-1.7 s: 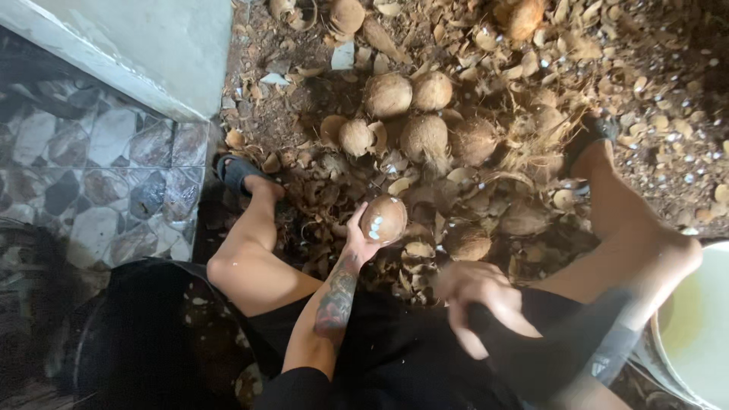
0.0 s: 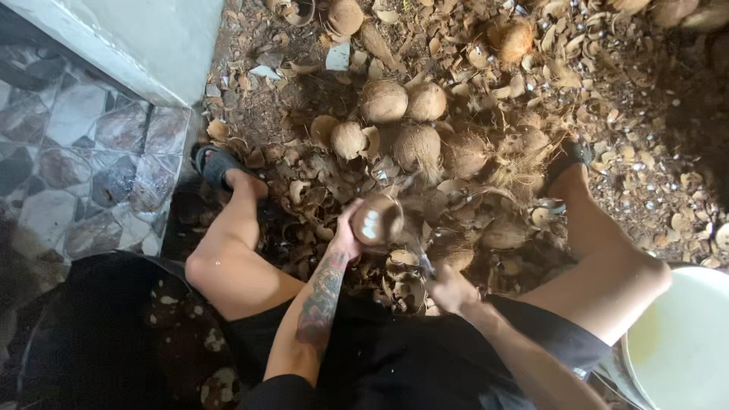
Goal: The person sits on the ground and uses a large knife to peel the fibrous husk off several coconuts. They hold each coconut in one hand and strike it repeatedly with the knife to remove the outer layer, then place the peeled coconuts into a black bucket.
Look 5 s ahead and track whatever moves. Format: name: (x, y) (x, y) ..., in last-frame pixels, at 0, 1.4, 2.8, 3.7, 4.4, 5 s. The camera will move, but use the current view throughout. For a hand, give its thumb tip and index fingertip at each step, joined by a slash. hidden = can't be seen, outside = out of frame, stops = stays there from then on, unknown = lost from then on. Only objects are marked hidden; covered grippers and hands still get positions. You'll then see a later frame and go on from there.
large curved knife: (417, 251) (434, 255) (719, 392) (656, 384) (663, 395) (682, 406)
smooth brown coconut with white nicks: (377, 221) (377, 230) outside outside outside outside
left hand: (359, 206)/(379, 211) (354, 207)/(381, 209) outside outside outside outside
right hand: (423, 289)/(427, 285) (436, 289)/(436, 293) outside outside outside outside

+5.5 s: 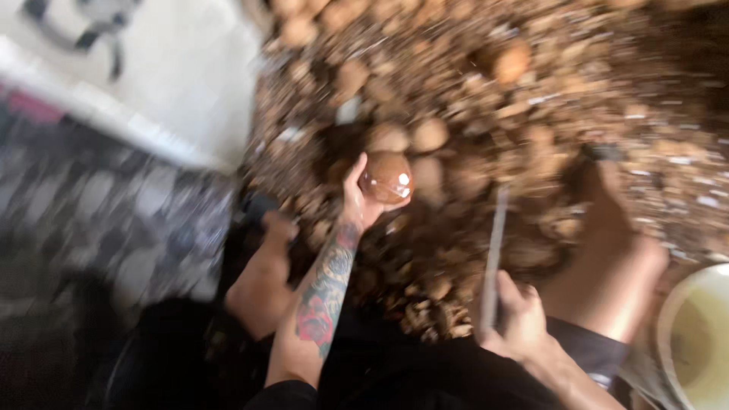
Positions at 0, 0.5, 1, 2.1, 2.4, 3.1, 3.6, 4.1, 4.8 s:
large curved knife: (494, 256) (548, 249) (507, 249) (407, 316) (411, 272) (414, 272) (413, 278) (445, 192) hidden
smooth brown coconut with white nicks: (387, 178) (524, 187) (475, 202) (371, 245) (374, 240) (378, 251) (377, 252) (376, 268) (341, 224)
left hand: (366, 163)/(389, 166) (511, 159)/(511, 180) (458, 185)/(465, 194) (357, 227)/(370, 234) (361, 229)/(372, 232) (369, 234)/(374, 233) (357, 236)/(373, 242) (361, 244)/(378, 252) (317, 209)/(333, 205)
right hand: (482, 320)/(485, 305) (526, 299)/(537, 282) (507, 303)/(509, 295) (418, 319)/(418, 305) (429, 319)/(431, 305) (424, 311)/(428, 303) (435, 318)/(428, 302) (439, 233)/(449, 224) (369, 211)/(370, 206)

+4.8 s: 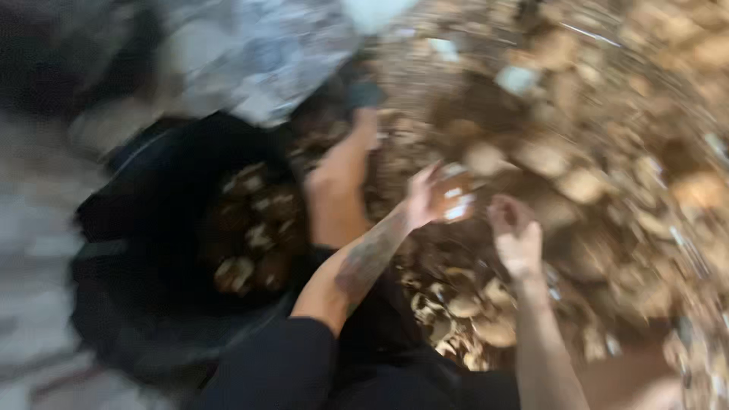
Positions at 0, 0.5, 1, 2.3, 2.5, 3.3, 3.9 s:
large curved knife: hidden hidden hidden hidden (549, 260) (563, 273) (541, 318)
smooth brown coconut with white nicks: (451, 194) (207, 123) (241, 237) hidden hidden hidden hidden
small tan coconut: (484, 159) (484, 159) (484, 159) (484, 159) (484, 159) (474, 176) (457, 225)
left hand: (446, 163)/(457, 169) (184, 130)/(182, 96) (235, 211)/(249, 222) (337, 61)/(338, 61) (452, 144)/(448, 153) (461, 160)/(466, 165) (445, 197)/(462, 210)
right hand: (494, 211)/(496, 204) (243, 152)/(238, 124) (254, 202)/(258, 196) (555, 202)/(555, 206) (542, 288)/(542, 284) (540, 292)/(546, 297) (488, 344)/(492, 353)

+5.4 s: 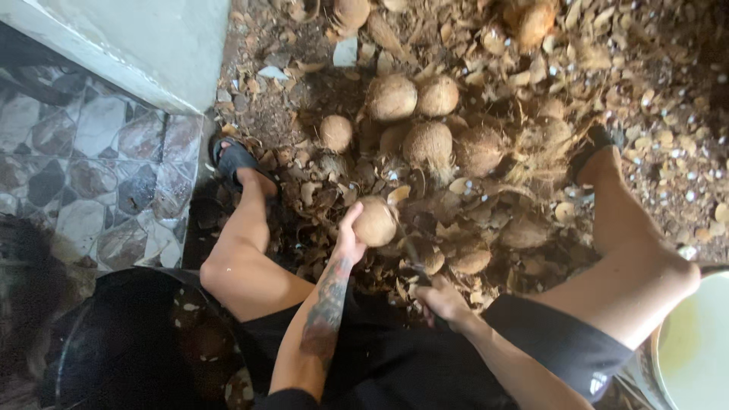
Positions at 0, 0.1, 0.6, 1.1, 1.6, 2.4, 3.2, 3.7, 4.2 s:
large curved knife: (415, 260) (429, 256) (408, 261) (411, 270) (478, 350) (409, 259) (427, 239) (415, 252) (411, 255)
left hand: (359, 207)/(373, 204) (359, 209)/(381, 205) (381, 225)/(368, 203) (363, 202)/(368, 206) (383, 235)/(371, 207) (366, 214)/(377, 215) (355, 206)/(372, 207) stops
right hand: (420, 297)/(420, 290) (428, 299)/(433, 309) (418, 307)/(421, 311) (415, 306)/(430, 316) (429, 307)/(427, 304) (424, 305)/(420, 297) (433, 301)/(438, 312) (424, 301)/(431, 316) (420, 298)/(433, 319)

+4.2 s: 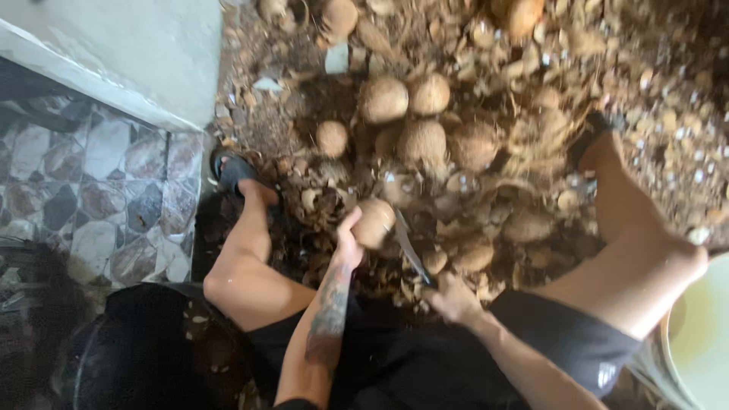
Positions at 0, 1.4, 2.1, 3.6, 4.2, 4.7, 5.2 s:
large curved knife: (411, 252) (410, 252) (443, 283) (402, 251) (529, 212) (449, 256) (422, 256)
left hand: (354, 210)/(371, 210) (359, 205)/(372, 208) (355, 205)/(369, 205) (356, 201)/(368, 204) (350, 204)/(383, 205) (340, 208)/(359, 202) (357, 207)/(369, 201)
right hand: (422, 294)/(436, 315) (422, 294)/(429, 301) (429, 291)/(438, 288) (410, 302)/(414, 310) (436, 303)/(448, 300) (436, 285)/(439, 297) (420, 294)/(424, 293)

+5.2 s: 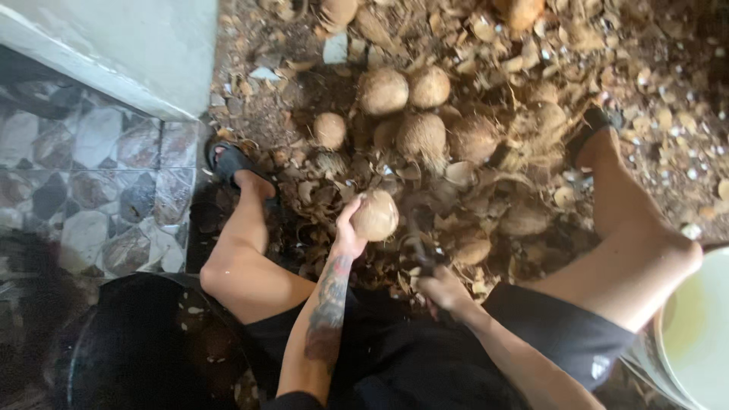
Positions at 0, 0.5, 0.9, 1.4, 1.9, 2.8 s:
large curved knife: (420, 251) (429, 252) (450, 230) (435, 218) (429, 241) (498, 295)
right hand: (419, 289)/(422, 288) (419, 290)/(421, 289) (434, 283)/(441, 293) (439, 284)/(443, 292) (432, 293)/(435, 300) (442, 301)/(446, 295)

